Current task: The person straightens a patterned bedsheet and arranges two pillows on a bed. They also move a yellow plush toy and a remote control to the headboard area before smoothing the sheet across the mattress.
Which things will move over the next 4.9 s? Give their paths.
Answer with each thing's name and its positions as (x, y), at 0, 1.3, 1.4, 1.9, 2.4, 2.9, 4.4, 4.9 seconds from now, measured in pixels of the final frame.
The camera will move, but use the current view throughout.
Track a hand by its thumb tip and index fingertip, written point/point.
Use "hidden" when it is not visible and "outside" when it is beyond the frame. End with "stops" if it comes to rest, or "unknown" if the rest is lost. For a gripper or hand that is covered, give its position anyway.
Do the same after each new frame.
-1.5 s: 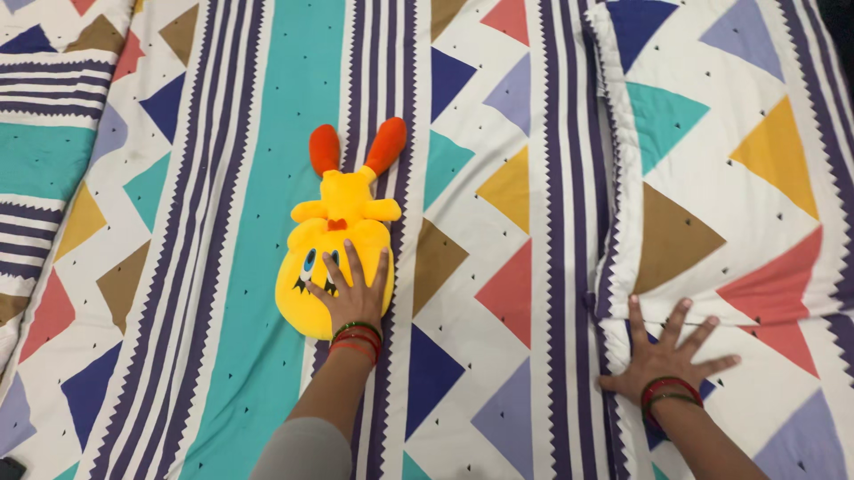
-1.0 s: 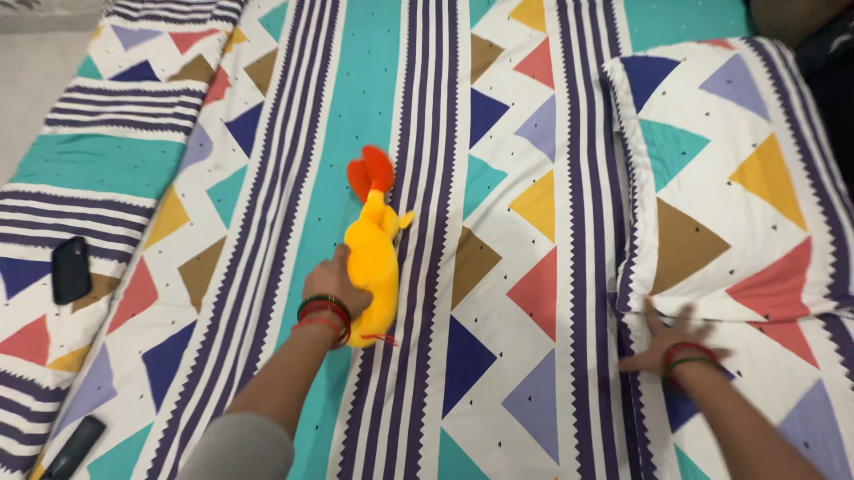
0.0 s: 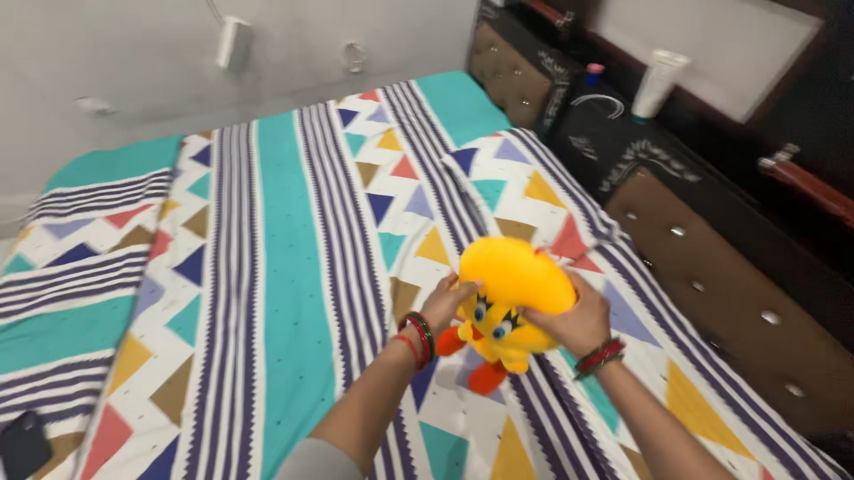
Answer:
yellow Tweety plush toy: (504, 307) (658, 182) (653, 182) (647, 176) (660, 175) (651, 180) (567, 168) (567, 168)
patterned bedsheet: (327, 267) (327, 267) (327, 267) (327, 267) (327, 267) (327, 267) (338, 294) (343, 295)
left hand: (476, 286)/(461, 280) (628, 254)/(593, 224) (625, 268)/(587, 238) (569, 258)/(556, 235) (566, 266)/(556, 233) (537, 271)/(546, 240) (394, 437)/(380, 415) (387, 432)/(382, 424)
right hand: (523, 312)/(548, 274) (661, 190)/(688, 182) (656, 194)/(695, 175) (636, 193)/(647, 152) (613, 235)/(607, 201) (600, 247)/(595, 212) (461, 379)/(451, 370) (473, 376)/(465, 362)

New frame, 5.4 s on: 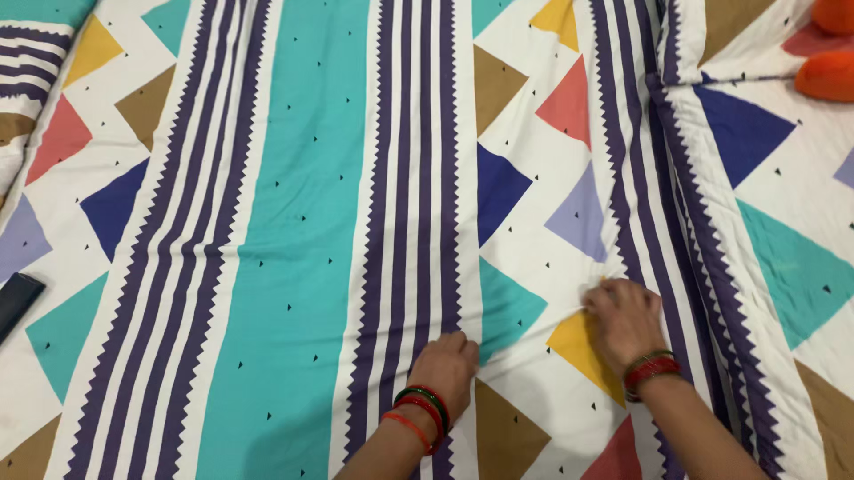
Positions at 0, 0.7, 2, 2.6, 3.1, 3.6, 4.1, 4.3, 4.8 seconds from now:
patterned bedsheet: (387, 200) (415, 239) (416, 197) (389, 199) (396, 196) (401, 211) (404, 196) (407, 201) (390, 205)
left hand: (463, 375)/(473, 367) (516, 340)/(510, 328) (496, 374)/(502, 357) (469, 387)/(473, 380) (454, 355)/(458, 347) (458, 353)/(470, 346) (466, 365)/(473, 357) (453, 354)/(460, 349) (443, 358)/(455, 377)
right hand: (597, 311)/(589, 303) (544, 313)/(548, 302) (556, 354)/(554, 340) (569, 349)/(580, 342) (555, 362)/(550, 353) (543, 347)/(535, 330) (512, 378)/(510, 359) (503, 360)/(504, 347) (493, 361)/(491, 360)

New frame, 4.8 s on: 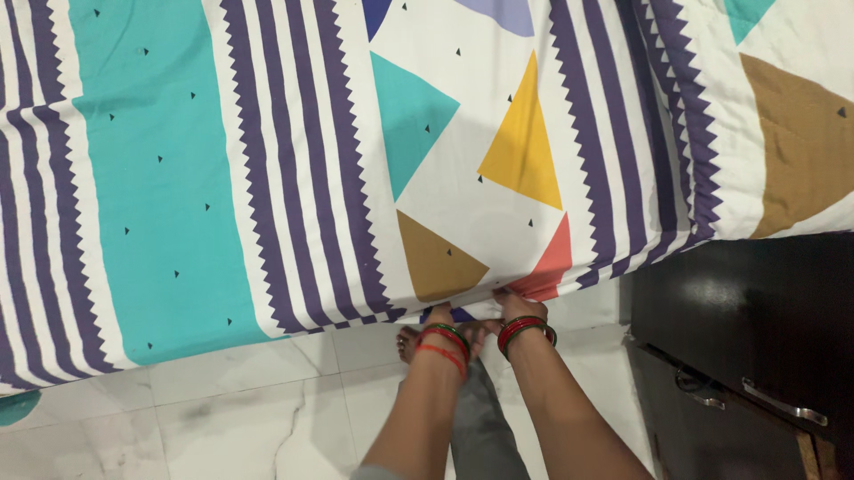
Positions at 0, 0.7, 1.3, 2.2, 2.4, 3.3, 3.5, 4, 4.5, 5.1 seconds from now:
patterned bedsheet: (307, 167) (304, 169) (304, 169) (302, 167) (304, 169) (280, 209) (264, 202) outside stops
left hand: (447, 301)/(465, 314) (413, 301)/(442, 287) (400, 331)/(436, 315) (411, 330)/(449, 303) (413, 339)/(446, 303) (412, 342)/(439, 309) (420, 354)/(457, 336) (327, 372)/(329, 363) (61, 408)/outside outside
right hand: (500, 292)/(498, 289) (537, 309)/(558, 313) (602, 298)/(544, 277) (629, 291)/(577, 262) (655, 286)/(616, 250) (749, 218)/(690, 201) (721, 216)/(673, 213) (538, 293)/(595, 253) (167, 432)/(175, 358) (231, 241)/(264, 176)

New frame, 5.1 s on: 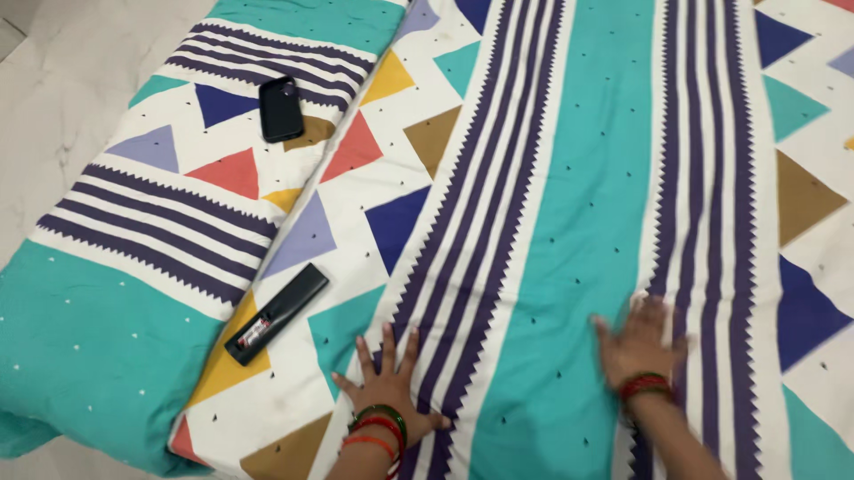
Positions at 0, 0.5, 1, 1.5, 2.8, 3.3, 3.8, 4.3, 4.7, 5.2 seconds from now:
black remote control: (276, 313) (253, 373) (310, 363) (352, 353) outside outside outside outside outside outside
left hand: (446, 433)/(412, 336) (287, 397)/(268, 354) (302, 401)/(305, 367) (373, 317)/(340, 329) outside outside outside outside outside outside
right hand: (596, 322)/(640, 298) (367, 383)/(380, 327) (351, 379)/(335, 301) (395, 378)/(404, 339) outside outside outside outside outside outside

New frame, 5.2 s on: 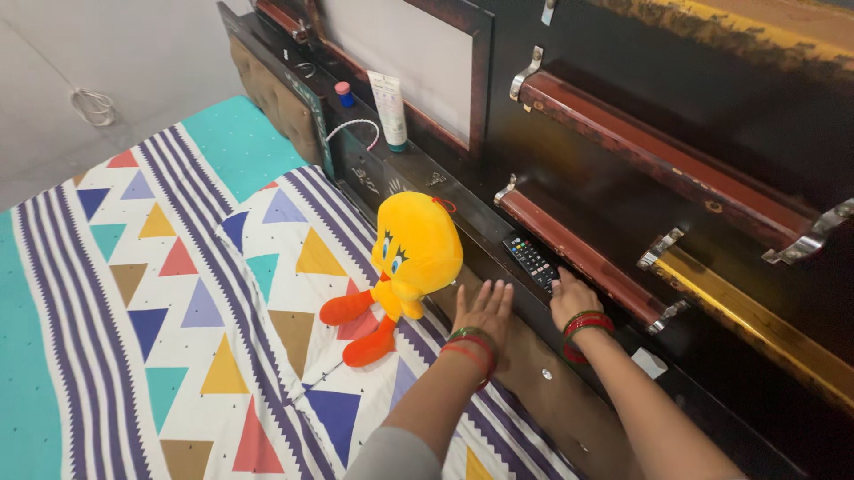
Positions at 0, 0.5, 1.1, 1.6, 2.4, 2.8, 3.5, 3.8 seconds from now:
black remote control: (536, 267) (553, 294) (553, 294) hidden hidden hidden hidden hidden
left hand: (499, 355)/(507, 287) (394, 374)/(395, 358) outside outside outside outside outside outside
right hand: (556, 284)/(562, 269) (416, 354)/(412, 335) outside outside outside outside outside outside

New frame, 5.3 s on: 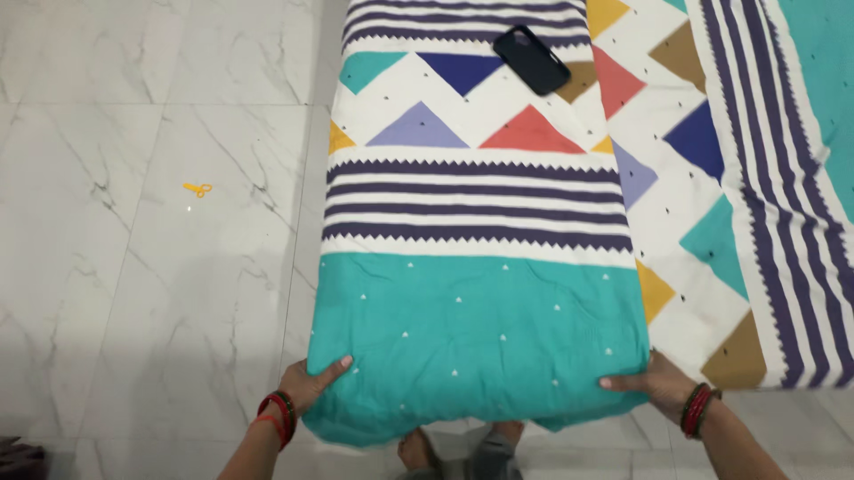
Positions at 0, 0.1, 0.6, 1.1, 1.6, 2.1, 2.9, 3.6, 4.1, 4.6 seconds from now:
black phone case: (531, 60) (531, 60) (531, 60) (531, 60) (531, 60) (531, 60) (531, 60) (545, 51) (608, 130) (608, 130)
folded patterned blanket: (474, 180) (479, 180) (558, 182) (491, 33) stops
left hand: (349, 359)/(329, 370) (347, 379)/(336, 378) (356, 450)/(338, 445) (491, 288)/(470, 241) (446, 228)/(443, 188) (409, 182)/(423, 151) (454, 97)/(473, 70) (503, 20)/outside outside outside
right hand: (609, 374)/(609, 348) (644, 377)/(634, 347) (672, 431)/(679, 431) (551, 261)/(575, 219) (631, 217)/(693, 206) (565, 237)/(614, 232) (543, 187)/(588, 184) (527, 113)/(567, 90) (532, 67)/(555, 72) (549, 121)/(584, 127)

